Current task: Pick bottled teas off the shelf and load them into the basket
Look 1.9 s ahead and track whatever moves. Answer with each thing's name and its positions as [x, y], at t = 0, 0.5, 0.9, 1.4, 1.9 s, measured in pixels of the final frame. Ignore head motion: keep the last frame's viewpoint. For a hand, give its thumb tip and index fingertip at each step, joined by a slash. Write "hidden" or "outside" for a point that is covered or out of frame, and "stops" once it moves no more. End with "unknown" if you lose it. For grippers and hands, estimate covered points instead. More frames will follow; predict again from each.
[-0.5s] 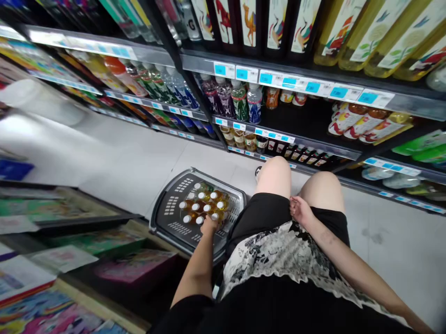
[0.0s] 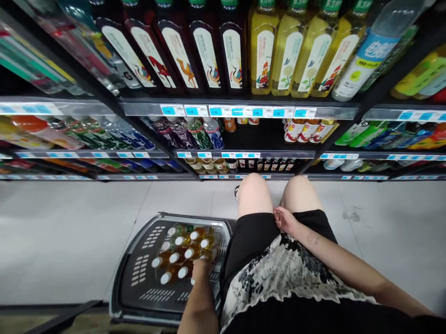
pale yellow tea bottle with white cap: [207, 257] [210, 257] [205, 245] [280, 242] [274, 221]
left hand: [207, 255]/[206, 263] [211, 256]/[209, 263] [205, 251]/[192, 253] [263, 247]/[246, 241] [273, 204]/[260, 208]
right hand: [274, 209]/[276, 212] [273, 208]/[275, 213] [279, 202]/[276, 209] [281, 201]/[266, 219] [284, 229]/[270, 230]

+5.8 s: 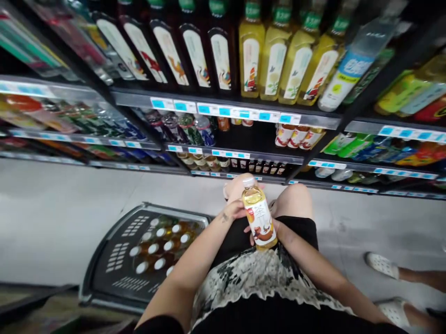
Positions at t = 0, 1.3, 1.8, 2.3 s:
pale yellow tea bottle with white cap: [259, 215] [258, 215] [249, 210] [246, 155]
left hand: [247, 205]/[264, 188] [242, 205]/[261, 188] [248, 192]/[247, 191] [251, 162]/[242, 144]
right hand: [254, 212]/[245, 234] [252, 212]/[243, 235] [252, 208]/[240, 229] [247, 193]/[231, 210]

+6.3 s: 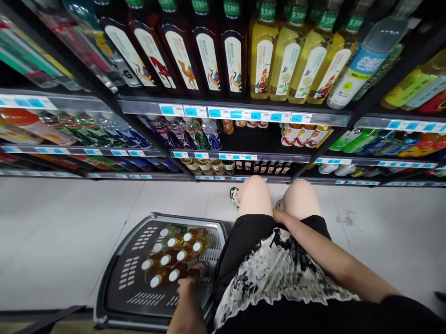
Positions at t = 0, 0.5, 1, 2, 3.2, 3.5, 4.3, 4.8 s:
amber tea bottle with white cap: hidden hidden [211, 251] [272, 215] [274, 219] [277, 221] stops
right hand: [264, 217]/[268, 219] [264, 221]/[268, 221] [263, 215]/[263, 215] [274, 220]/[264, 227] [271, 212]/[261, 229] [277, 208]/[263, 227] [278, 211]/[263, 225] unknown

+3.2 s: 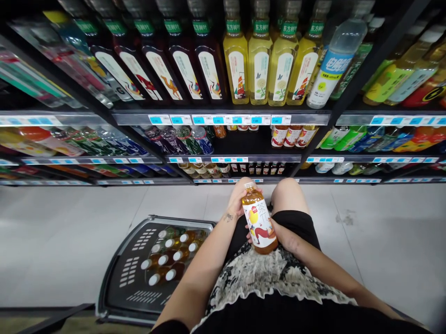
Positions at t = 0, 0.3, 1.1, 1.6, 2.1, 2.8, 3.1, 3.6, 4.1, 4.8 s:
amber tea bottle with white cap: [259, 219] [260, 221] [261, 221] [259, 221] [260, 224] [254, 225] [248, 223] [249, 219] [250, 219] [255, 219]
left hand: [246, 191]/[258, 191] [242, 192]/[258, 190] [244, 203]/[260, 194] [243, 205]/[259, 195] [243, 204]/[258, 194] [235, 204]/[252, 197] [230, 203]/[247, 192] [232, 201]/[247, 191] [232, 200]/[247, 191] [239, 199]/[255, 190]

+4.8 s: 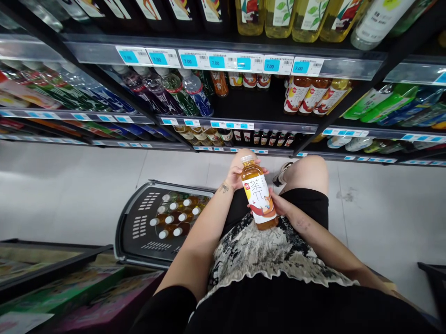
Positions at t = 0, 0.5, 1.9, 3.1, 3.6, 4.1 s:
amber tea bottle with white cap: [258, 193] [261, 193] [261, 192] [268, 181] [250, 147] [271, 98]
left hand: [242, 171]/[260, 162] [246, 171]/[264, 162] [246, 170]/[264, 161] [270, 176]/[266, 163] [266, 151]/[254, 130] [282, 104]/[263, 90]
right hand: [264, 185]/[250, 195] [266, 187]/[255, 194] [267, 187]/[255, 192] [268, 194]/[267, 175] [256, 173]/[252, 144] [263, 167]/[255, 158]

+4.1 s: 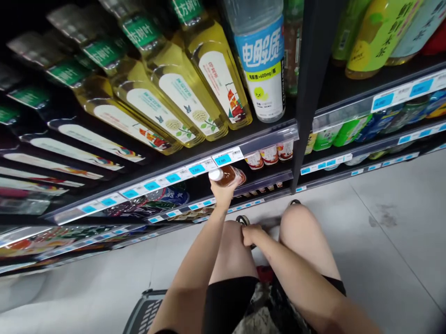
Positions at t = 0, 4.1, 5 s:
pale yellow tea bottle with white cap: hidden [211, 308] outside
left hand: [240, 178]/[219, 171] [209, 326]/[203, 321] outside

